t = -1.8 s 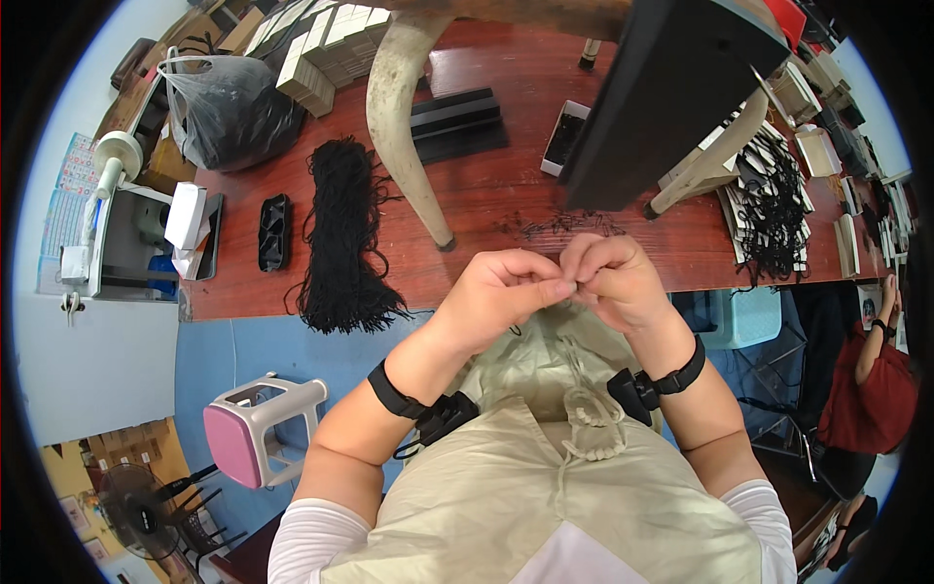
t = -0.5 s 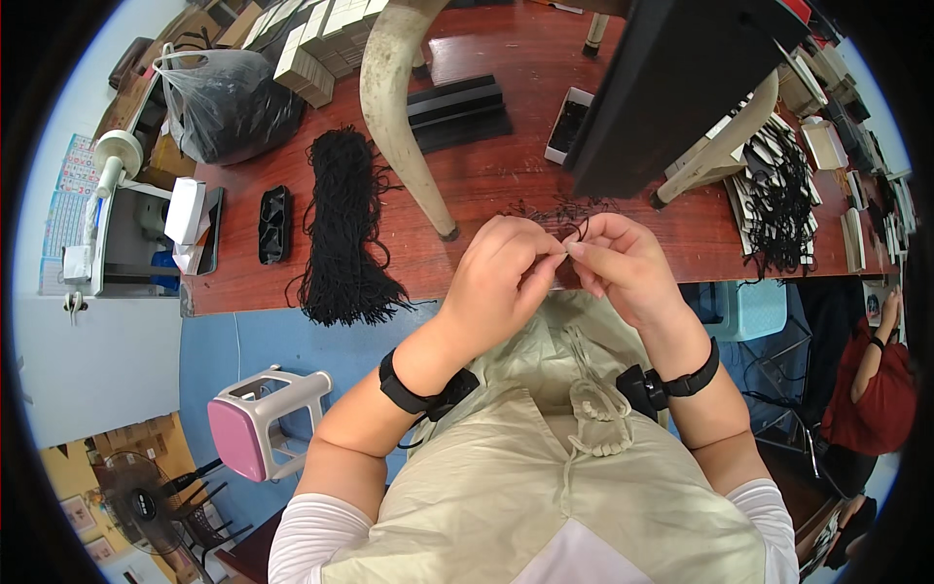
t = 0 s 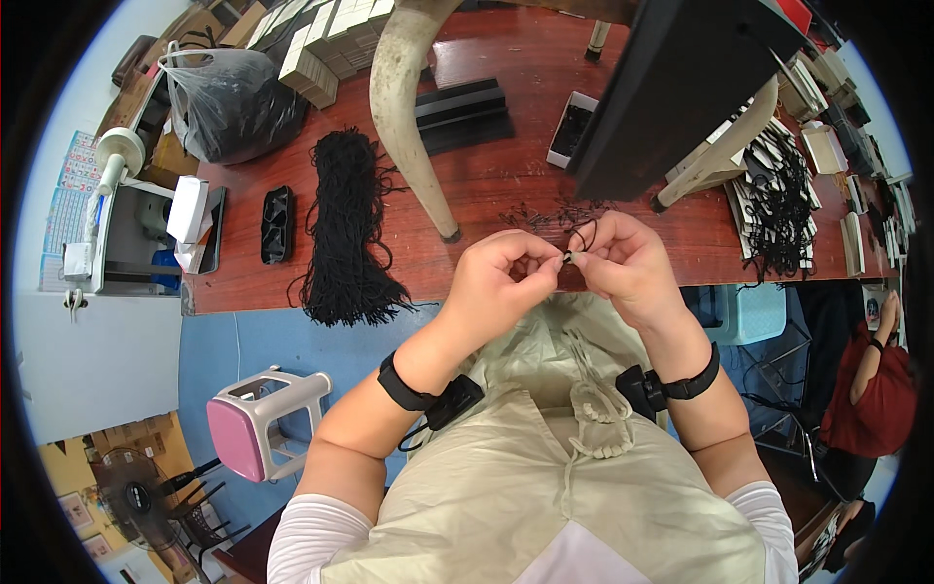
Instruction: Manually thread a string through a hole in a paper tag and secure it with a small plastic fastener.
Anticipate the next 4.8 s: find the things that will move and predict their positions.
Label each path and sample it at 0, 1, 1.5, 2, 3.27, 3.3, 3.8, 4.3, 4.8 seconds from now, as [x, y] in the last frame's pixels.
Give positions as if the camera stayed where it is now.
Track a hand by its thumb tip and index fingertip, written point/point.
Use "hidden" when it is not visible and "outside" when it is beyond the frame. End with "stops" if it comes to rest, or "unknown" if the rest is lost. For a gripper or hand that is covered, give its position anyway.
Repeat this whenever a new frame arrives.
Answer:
black string: [582, 235] [591, 222] [573, 261] [601, 264] [536, 310] [535, 311] [528, 314] [686, 302] [649, 94]
grey paper tag: hidden hidden hidden hidden [736, 156] [735, 153] [812, 101] [704, 135] [689, 138]
left hand: [549, 268]/[553, 262] [551, 245]/[554, 248] [548, 259]/[552, 263] [553, 267]/[556, 271] [533, 297]/[536, 308] [534, 296]/[538, 307] [529, 299]/[526, 305] [656, 368]/[616, 322] [492, 109]/[493, 128]
right hand: [580, 258]/[597, 253] [592, 246]/[602, 229] [592, 272]/[579, 254] [584, 273]/[577, 267] [721, 178]/[727, 175] [722, 162]/[729, 155] [813, 150]/[817, 138] [733, 203]/[747, 174] [668, 205]/[730, 152]

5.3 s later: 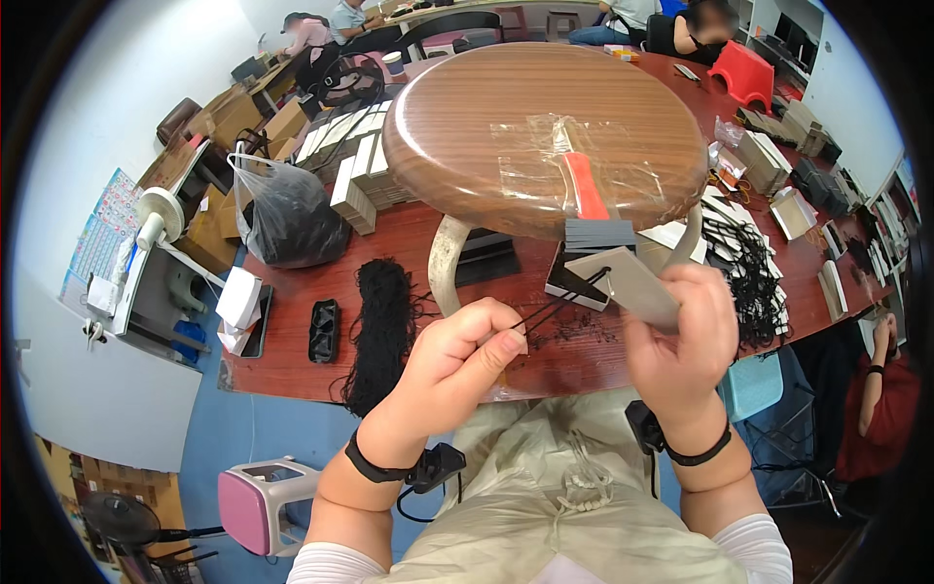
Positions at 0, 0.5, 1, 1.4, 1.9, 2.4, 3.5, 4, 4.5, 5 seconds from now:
black string: [558, 304] [571, 317] [575, 319] [588, 324] [587, 375] [550, 363] [571, 380] [572, 385] [667, 363] hidden
grey paper tag: [628, 285] [635, 307] [544, 359] [535, 360] [554, 382] [533, 427] [537, 382] [556, 385] [619, 388] hidden
black paper tag: [587, 288] [625, 354] [555, 355] [550, 348] [563, 379] hidden hidden hidden hidden hidden
left hand: [516, 340]/[518, 346] [524, 358]/[523, 363] [537, 376]/[543, 382] [519, 377]/[538, 375] [502, 384]/[502, 381] [510, 371]/[534, 359] [546, 409]/[558, 362] [561, 403]/[572, 359] [516, 410]/[519, 381] [430, 340]/[419, 325]
right hand: [640, 304]/[658, 283] [652, 396]/[626, 309] [593, 370]/[593, 323] [614, 310]/[609, 307] [669, 342]/[615, 300] [555, 379]/[530, 342] [605, 366]/[596, 369] [588, 385]/[593, 403] [665, 368]/[665, 368] [756, 258]/[760, 242]

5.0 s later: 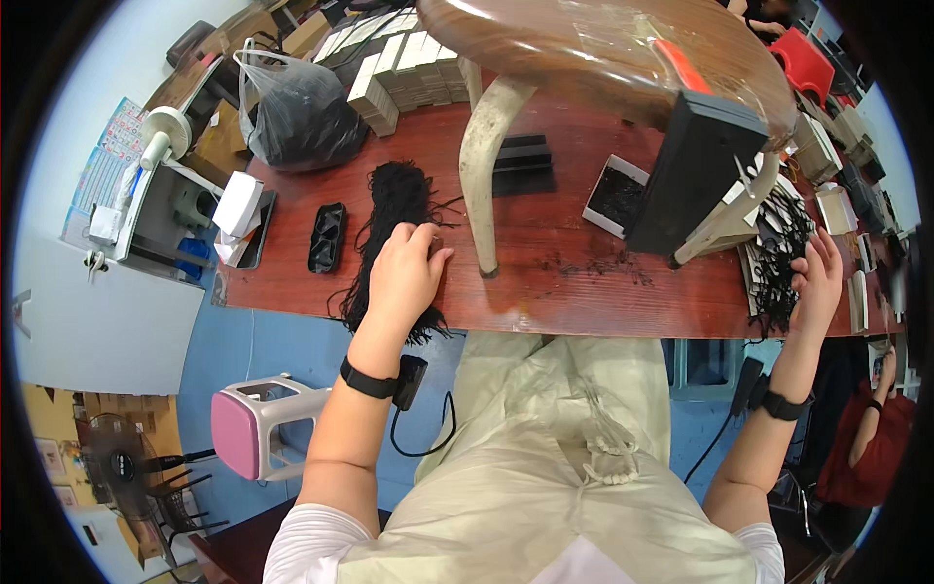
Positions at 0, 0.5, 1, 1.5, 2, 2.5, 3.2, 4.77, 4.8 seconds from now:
black string: hidden [447, 211] [535, 296] [526, 282] [544, 267] [615, 322] hidden [592, 292] [590, 290]
left hand: [448, 254]/[438, 236] [443, 230]/[437, 227] [527, 296]/[524, 290] [505, 301]/[508, 277] [456, 288]/[466, 276] [572, 357]/[591, 315] [597, 324]/[614, 357] [579, 312]/[589, 285] [574, 309]/[585, 288]
right hand: [810, 243]/[815, 229] [664, 303]/[663, 294] [532, 310]/[525, 287] [538, 288]/[533, 284] [644, 240]/[635, 239] [679, 299]/[666, 294] [611, 374]/[610, 371] [587, 309]/[582, 304] [588, 306]/[583, 302]

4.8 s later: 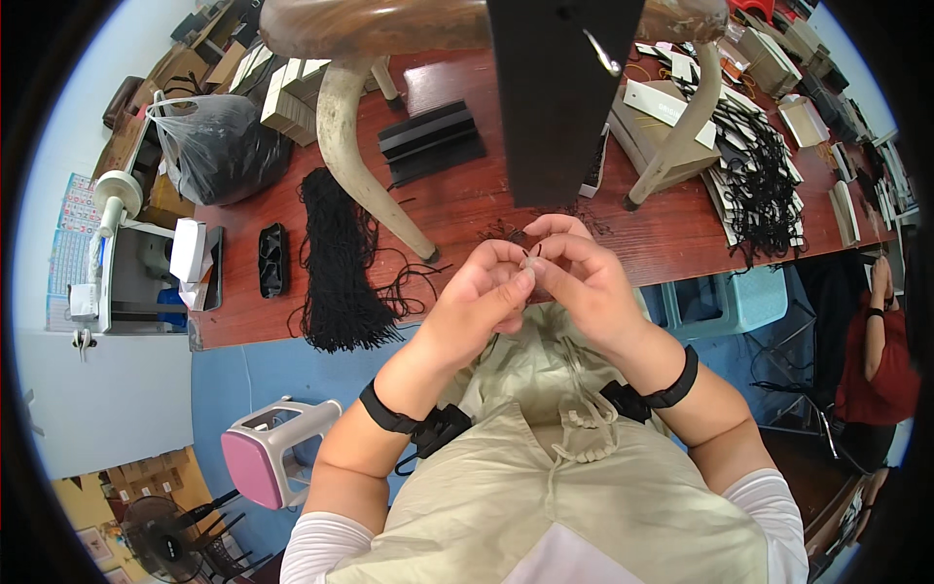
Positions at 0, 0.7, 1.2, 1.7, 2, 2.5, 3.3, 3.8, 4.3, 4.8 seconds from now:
black string: [534, 253] [531, 262] [529, 269] [544, 272] [537, 248] [539, 266] [530, 297] [548, 246] [556, 245] [577, 237]
small black plastic fastener: hidden hidden hidden [558, 266] [542, 256] [544, 255] hidden hidden [539, 264] [551, 264]
right hand: [535, 271]/[530, 267] [610, 232]/[618, 229] [570, 245]/[564, 244] [568, 255]/[563, 249] [551, 254]/[542, 250] [544, 262]/[528, 253] [541, 301]/[542, 293] [546, 267]/[553, 267] [554, 260]/[569, 257] [564, 266]/[575, 265]

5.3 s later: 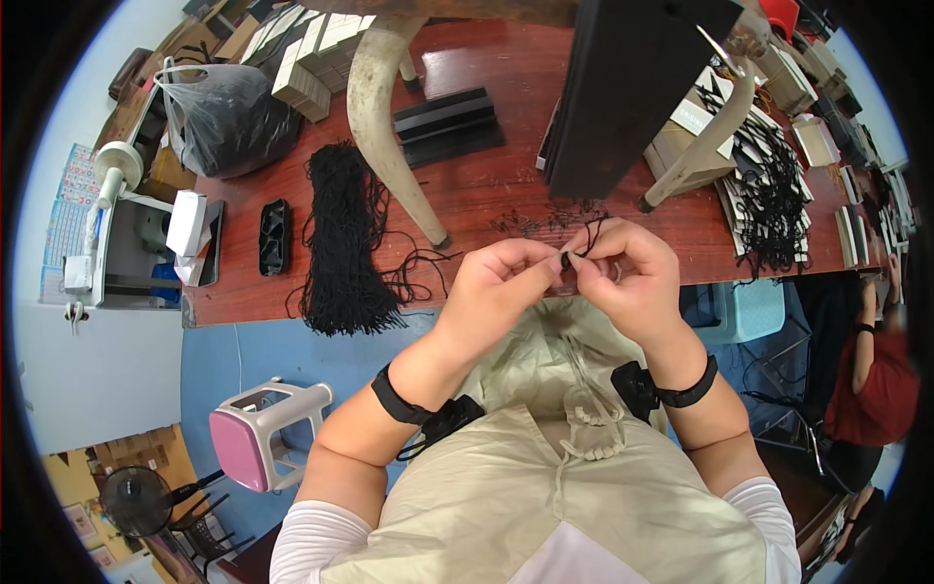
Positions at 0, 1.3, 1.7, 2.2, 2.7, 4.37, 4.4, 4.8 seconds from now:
black string: [590, 237] [599, 271] [594, 271] [573, 299] [523, 257] [606, 73] [595, 78] [543, 94]
grey paper tag: hidden hidden hidden hidden hidden [602, 95] [599, 96] [569, 77]
left hand: [553, 267]/[563, 257] [547, 285]/[553, 288] [541, 296]/[532, 303] [564, 299]/[570, 293] [521, 274]/[522, 285] [475, 88]/[480, 97] [485, 87]/[488, 100] [497, 156]/[482, 142]
right hand: [579, 267]/[592, 264] [580, 281]/[574, 278] [584, 279]/[580, 279] [599, 302]/[602, 293] [695, 133]/[712, 116] [630, 173]/[670, 56] [626, 175]/[672, 57] [549, 137]/[661, 66]

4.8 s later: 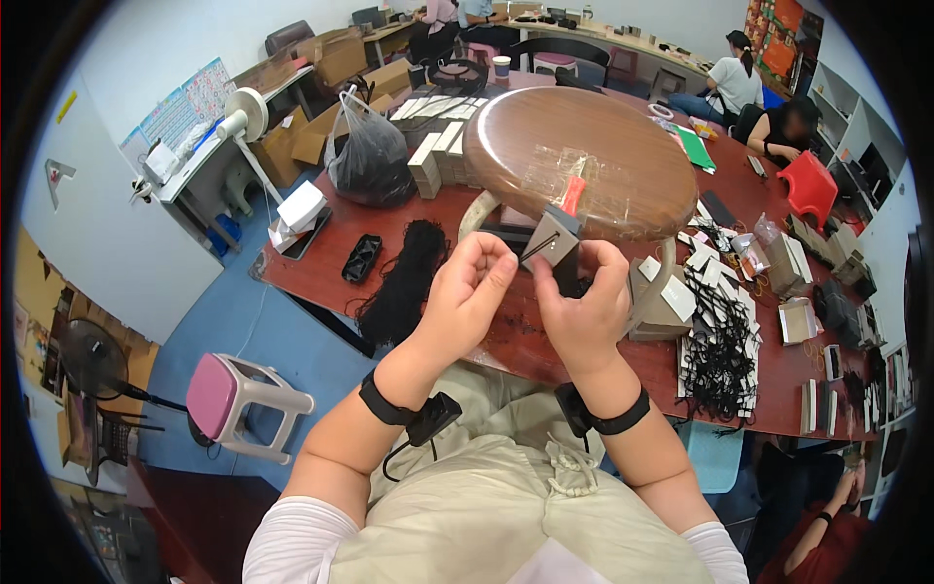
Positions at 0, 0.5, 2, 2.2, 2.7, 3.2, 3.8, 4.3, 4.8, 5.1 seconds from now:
black string: [539, 247] [554, 249] [560, 275] [560, 273] [533, 288] [544, 279] [559, 268] [549, 316] [566, 332] [577, 356]
grey paper tag: [550, 242] [563, 271] [534, 302] [527, 302] [523, 306] [521, 293] [526, 303] [534, 314] [542, 329] [552, 351]
black paper tag: hidden hidden [551, 250] [551, 250] [553, 315] [565, 275] [542, 254] stops
left hand: [511, 265]/[509, 258] [546, 296]/[565, 269] [519, 300]/[524, 299] [516, 301]/[521, 301] [513, 303]/[516, 305] [511, 303]/[513, 304] [514, 308]/[515, 307] [528, 320]/[529, 320] [508, 328]/[520, 324] [514, 334]/[519, 329]
right hand: [536, 266]/[587, 244] [581, 294]/[596, 288] [558, 274]/[557, 268] [529, 318]/[541, 284] [562, 307]/[567, 279] [582, 269]/[585, 264] [562, 275]/[569, 264] [580, 287]/[568, 307] [614, 341]/[602, 343] [618, 351]/[604, 348]

